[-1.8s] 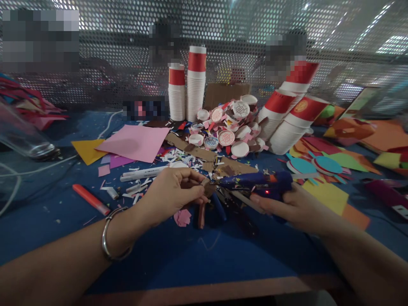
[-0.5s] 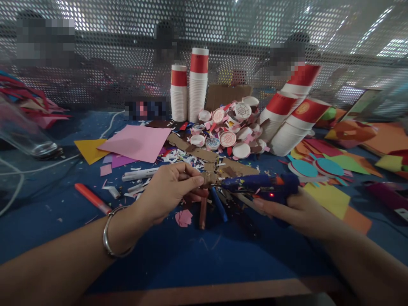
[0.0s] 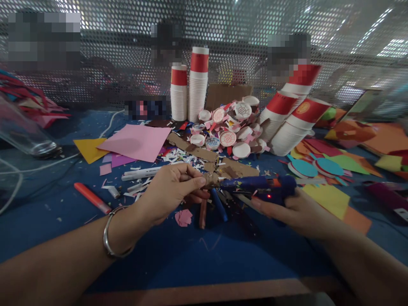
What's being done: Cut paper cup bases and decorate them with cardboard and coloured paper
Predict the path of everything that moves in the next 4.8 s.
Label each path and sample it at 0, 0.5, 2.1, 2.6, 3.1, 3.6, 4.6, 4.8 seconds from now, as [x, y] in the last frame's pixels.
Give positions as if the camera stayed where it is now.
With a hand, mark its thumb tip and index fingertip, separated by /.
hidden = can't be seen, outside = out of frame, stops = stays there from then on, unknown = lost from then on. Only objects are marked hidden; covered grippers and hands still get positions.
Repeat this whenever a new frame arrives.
small cardboard cutout with dark brown paper: [210, 180] [210, 179] [206, 173] [203, 171] [208, 173] [209, 174] [209, 185] [209, 186]
left hand: [208, 179]/[200, 181] [208, 179]/[200, 181] [202, 174]/[197, 177] [198, 170]/[193, 175] [207, 173]/[203, 174] [202, 172]/[198, 163] [207, 178]/[205, 169] [210, 181]/[207, 169]

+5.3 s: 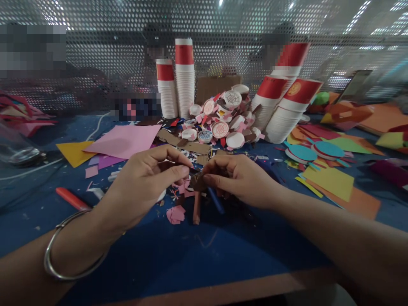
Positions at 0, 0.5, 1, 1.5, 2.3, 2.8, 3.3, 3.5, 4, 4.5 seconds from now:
small cardboard cutout with dark brown paper: [198, 180] [197, 181] [199, 187] [198, 189] [198, 193] [198, 194] [198, 183] [198, 182] [198, 180] [198, 178]
left hand: [194, 166]/[194, 167] [195, 177]/[190, 159] [201, 182]/[194, 177] [202, 184]/[196, 179] [200, 188]/[195, 184] [201, 189]/[196, 185] [201, 194]/[202, 192] [203, 192]/[201, 195] [204, 191]/[199, 194] [204, 183]/[201, 189]
right hand: [204, 181]/[204, 181] [203, 181]/[203, 182] [203, 186]/[201, 187] [203, 188]/[201, 190] [203, 192]/[200, 193] [200, 191]/[202, 193] [203, 184]/[207, 187] [204, 183]/[206, 185] stops

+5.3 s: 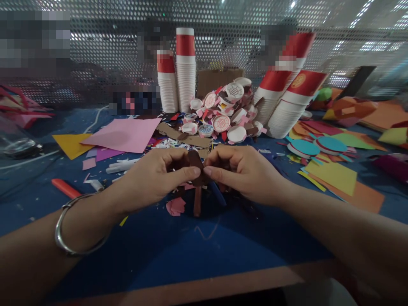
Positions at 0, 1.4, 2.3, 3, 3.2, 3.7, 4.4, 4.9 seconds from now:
small cardboard cutout with dark brown paper: [198, 168] [188, 157] [180, 157] [178, 159] [179, 159] [181, 158] [187, 161] [186, 160]
left hand: [203, 171]/[202, 178] [193, 161]/[192, 166] [185, 160]/[185, 162] [184, 163]/[183, 167] [184, 163]/[182, 166] [186, 162]/[184, 164] [191, 165]/[189, 166] [193, 163]/[190, 164]
right hand: [203, 173]/[207, 176] [204, 162]/[205, 168] [204, 159]/[204, 164] [235, 184]/[239, 192] [257, 191]/[257, 195] [280, 199]/[283, 193] [254, 195]/[256, 198] [240, 199]/[245, 202]

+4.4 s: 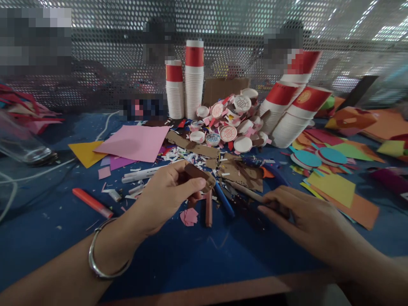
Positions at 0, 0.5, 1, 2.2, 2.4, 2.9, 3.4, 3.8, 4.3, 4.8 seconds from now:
small cardboard cutout with dark brown paper: [203, 177] [203, 176] [203, 175] [208, 180] [208, 179] [212, 177] [214, 182] stops
left hand: [207, 181]/[206, 182] [210, 180]/[205, 179] [210, 179]/[205, 179] [218, 184]/[213, 186] [218, 182]/[212, 185] [219, 181]/[214, 187] [218, 176]/[212, 190] [221, 184]/[217, 189] [222, 187]/[219, 192] [220, 187]/[218, 188]
right hand: [263, 207]/[264, 208] [249, 209]/[254, 213] [249, 210]/[253, 215] [221, 192]/[224, 195] [219, 191]/[222, 196] [221, 191]/[226, 197] [221, 191]/[224, 198] [220, 198]/[226, 200] stops

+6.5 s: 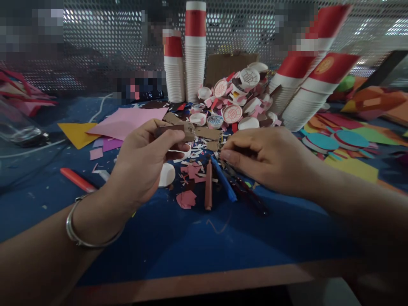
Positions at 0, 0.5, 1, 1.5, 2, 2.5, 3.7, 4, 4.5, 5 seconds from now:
small cardboard cutout with dark brown paper: [182, 133] [183, 131] [181, 131] [173, 125] [173, 124] [191, 141] [198, 143] [190, 144] [195, 154] [194, 165]
small dark brown paper piece: hidden hidden hidden [187, 165] [194, 163] [196, 167] [213, 163] [219, 158] [208, 159] [210, 169]
left hand: [187, 131]/[182, 132] [187, 131]/[182, 132] [184, 132]/[178, 133] [176, 126]/[172, 124] [176, 125]/[170, 124] [197, 140]/[201, 140] [208, 150]/[188, 147] [205, 149]/[192, 141] [200, 162]/[206, 156] [199, 171]/[202, 173]
right hand: [224, 155]/[228, 165] [212, 178]/[205, 181] [200, 177]/[195, 178] [202, 180]/[197, 180] [204, 171]/[198, 174] [212, 160]/[199, 168] [202, 153]/[210, 148] [206, 150]/[213, 148] [203, 165]/[211, 158] [207, 170]/[208, 167]

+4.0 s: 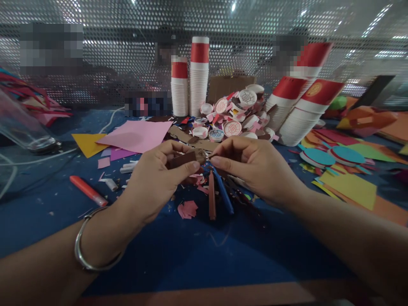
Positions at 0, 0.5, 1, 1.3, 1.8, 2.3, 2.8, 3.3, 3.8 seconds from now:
small cardboard cutout with dark brown paper: [194, 157] [198, 166] [197, 176] [197, 176] [197, 176] [200, 180] [201, 162] [203, 168] [203, 171]
small dark brown paper piece: [220, 171] [210, 171] [212, 181] [212, 181] [212, 181] [216, 178] [213, 159] [211, 170] [210, 177]
left hand: [207, 163]/[196, 154] [202, 174]/[208, 169] [201, 182]/[204, 184] [203, 181]/[205, 185] [206, 180]/[207, 182] [211, 186]/[213, 193] [205, 160]/[207, 163] [209, 173]/[200, 152] [210, 177]/[202, 155]
right hand: [208, 163]/[214, 162] [205, 177]/[213, 170] [209, 182]/[210, 179] [211, 183]/[213, 183] [214, 183]/[211, 187] [216, 175]/[218, 177] [214, 160]/[212, 162] [212, 176]/[211, 178] [211, 184]/[214, 183]

